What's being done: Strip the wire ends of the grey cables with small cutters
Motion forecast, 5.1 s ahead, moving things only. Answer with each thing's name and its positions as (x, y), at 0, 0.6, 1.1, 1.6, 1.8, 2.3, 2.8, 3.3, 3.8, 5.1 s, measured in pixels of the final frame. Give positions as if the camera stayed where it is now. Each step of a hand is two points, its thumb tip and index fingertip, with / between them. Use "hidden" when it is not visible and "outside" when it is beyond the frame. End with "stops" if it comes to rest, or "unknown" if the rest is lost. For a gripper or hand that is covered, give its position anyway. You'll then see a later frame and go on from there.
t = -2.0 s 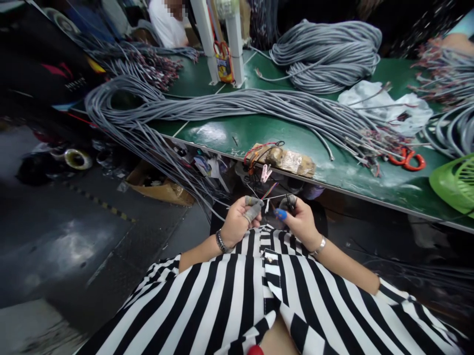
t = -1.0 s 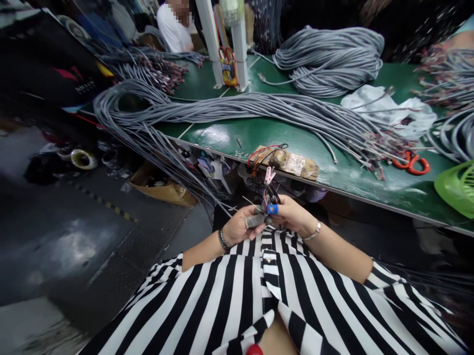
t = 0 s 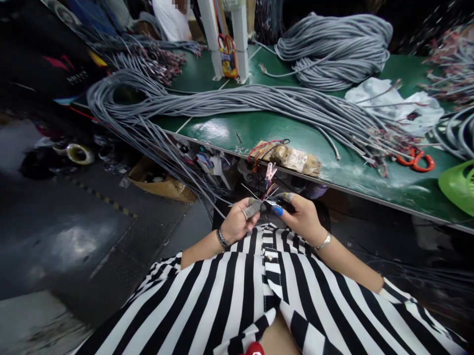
small wire cutters: (277, 204) (277, 208) (275, 210) (277, 208) (294, 195) (285, 199) (283, 198) (286, 196) (325, 183) (356, 165)
left hand: (260, 203)/(257, 209) (263, 206)/(260, 212) (264, 210)/(261, 214) (261, 208)/(258, 212) (255, 207)/(255, 208) (246, 208)/(250, 205) (250, 208)/(254, 206) (252, 207)/(255, 206) (265, 205)/(266, 200) (264, 117)/(261, 108)
right hand: (277, 207)/(276, 201) (276, 214)/(274, 207) (275, 216)/(275, 214) (273, 211)/(283, 217) (288, 195)/(286, 201) (286, 194)/(290, 206) (284, 193)/(287, 205) (289, 192)/(289, 203) (325, 182)/(323, 190) (357, 164)/(364, 162)

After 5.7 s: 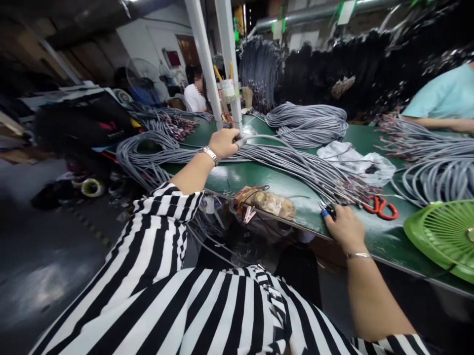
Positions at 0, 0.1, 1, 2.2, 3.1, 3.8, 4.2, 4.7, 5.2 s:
grey cable: (243, 140) (237, 143) (222, 258) (229, 254) (236, 240) (239, 242) (240, 244) (240, 248) (243, 242)
thin metal pick: hidden hidden hidden (251, 251) (252, 239) (258, 240) (257, 243) (252, 249) (266, 233)
left hand: (243, 143)/(238, 141) (239, 146)/(238, 143) (220, 259)/(223, 266) (226, 258)/(227, 260) (235, 245)/(239, 238) (236, 246)/(239, 242) (236, 248)/(239, 245) (236, 249)/(239, 248) (243, 246)/(245, 246)
right hand: (326, 211)/(332, 208) (325, 212)/(332, 210) (325, 212)/(336, 211) (255, 250)/(259, 253) (258, 242)/(256, 244) (265, 240)/(270, 242) (262, 243)/(268, 246) (257, 250)/(259, 252) (272, 238)/(272, 240)

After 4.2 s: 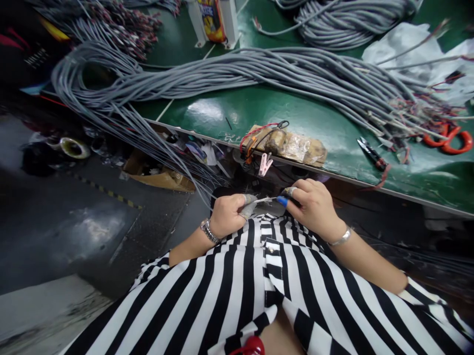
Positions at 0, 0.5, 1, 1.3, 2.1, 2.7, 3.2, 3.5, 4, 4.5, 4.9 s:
grey cable: (256, 201) (256, 205) (260, 198) (264, 201) (275, 210) (273, 212) (272, 219) (264, 200) (264, 206) stops
thin metal pick: (277, 198) (271, 206) (289, 186) (292, 192) (296, 209) (292, 204) (316, 179) (292, 202) (285, 204) stops
left hand: (252, 206)/(255, 202) (251, 206)/(254, 204) (260, 203)/(262, 202) (265, 204)/(261, 210) (270, 212)/(268, 214) (269, 214)/(265, 219) (272, 222)/(272, 221) (262, 204)/(263, 201) (259, 206)/(260, 212) stops
right hand: (284, 199)/(290, 200) (278, 207)/(279, 207) (297, 192)/(296, 194) (303, 196)/(302, 200) (304, 209)/(308, 214) (296, 207)/(295, 209) (317, 186)/(315, 189) (307, 206)/(307, 203) (297, 203)/(298, 202) stops

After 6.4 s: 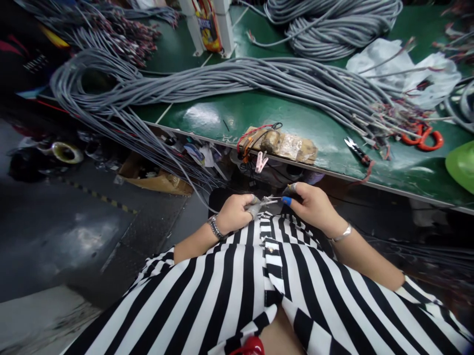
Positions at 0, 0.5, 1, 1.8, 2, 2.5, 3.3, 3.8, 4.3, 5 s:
thin metal pick: (278, 198) (281, 198) (273, 199) (279, 187) (281, 184) (292, 195) (288, 200) (292, 200) (288, 201) (284, 197)
right hand: (287, 199)/(292, 201) (294, 200)/(299, 201) (280, 200)/(281, 202) unknown

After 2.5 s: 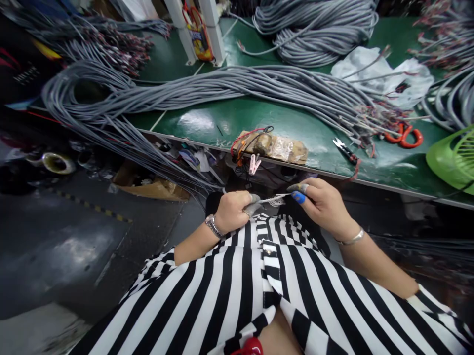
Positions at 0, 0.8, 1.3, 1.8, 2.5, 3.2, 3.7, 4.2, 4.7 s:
thin metal pick: (285, 194) (282, 200) (285, 199) (281, 201) (277, 197) (275, 203) (274, 201) (275, 202) (271, 201)
left hand: (259, 205)/(257, 205) (258, 208)/(256, 208) (256, 207)/(255, 207) (255, 209)/(253, 211) (255, 210)/(255, 207) (252, 211)/(249, 213) stops
right hand: (295, 195)/(291, 194) (290, 198)/(296, 198) (295, 199)/(305, 201) (287, 201)/(295, 203) (282, 201)/(285, 201) (283, 204)/(290, 205) (278, 203)/(281, 205) (282, 205)/(284, 205) (277, 202)/(279, 203)

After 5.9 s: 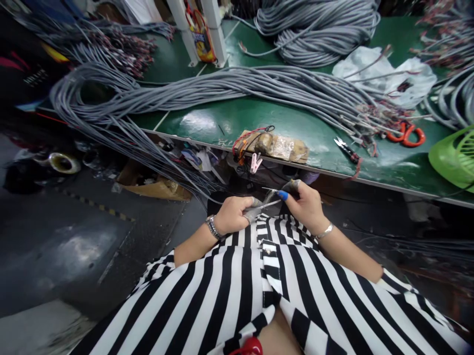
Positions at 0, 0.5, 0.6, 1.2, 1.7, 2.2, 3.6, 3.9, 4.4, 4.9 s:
grey cable: (261, 207) (262, 207) (262, 207) (262, 216) (256, 205) (252, 201) (253, 207) (260, 212) (255, 205) (268, 208)
thin metal pick: (270, 189) (269, 189) (269, 189) (268, 185) (272, 195) (267, 193) (266, 203) (269, 191) (270, 194) (279, 193)
left hand: (255, 214)/(261, 209) (254, 215)/(262, 199) (254, 215)/(263, 200) (261, 219)/(269, 208) (255, 208)/(254, 191) (248, 204)/(249, 204) (254, 204)/(253, 209) (258, 213)/(257, 216) (255, 208)/(254, 209) (270, 209)/(270, 206)
right hand: (282, 193)/(284, 194) (280, 192)/(283, 193) (280, 193)/(283, 193) (279, 189)/(282, 189) (275, 202)/(278, 204) (274, 199)/(276, 199) (269, 207)/(273, 210) (275, 193)/(282, 200) (276, 195)/(279, 203) (283, 194)/(288, 203)

